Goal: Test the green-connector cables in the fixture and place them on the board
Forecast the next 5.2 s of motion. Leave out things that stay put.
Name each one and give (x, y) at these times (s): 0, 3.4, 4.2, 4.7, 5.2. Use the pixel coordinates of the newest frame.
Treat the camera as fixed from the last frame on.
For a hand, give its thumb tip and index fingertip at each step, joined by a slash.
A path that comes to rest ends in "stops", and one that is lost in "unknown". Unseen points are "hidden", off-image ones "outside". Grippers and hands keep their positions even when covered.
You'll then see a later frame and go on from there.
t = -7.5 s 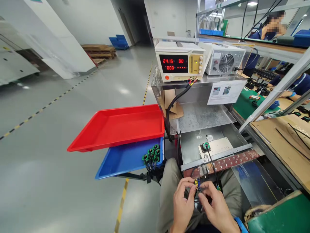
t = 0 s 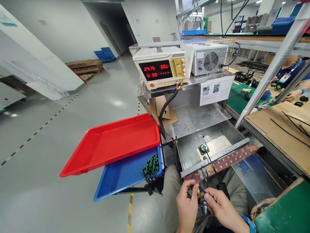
black cable with green connector and module: (203, 149) (202, 149) (201, 144) outside outside

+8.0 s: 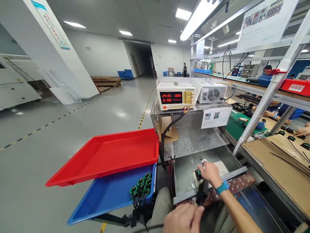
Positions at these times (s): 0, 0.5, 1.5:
right hand: (198, 166)/(203, 170) (204, 191)/(201, 203) (195, 231)/(193, 232)

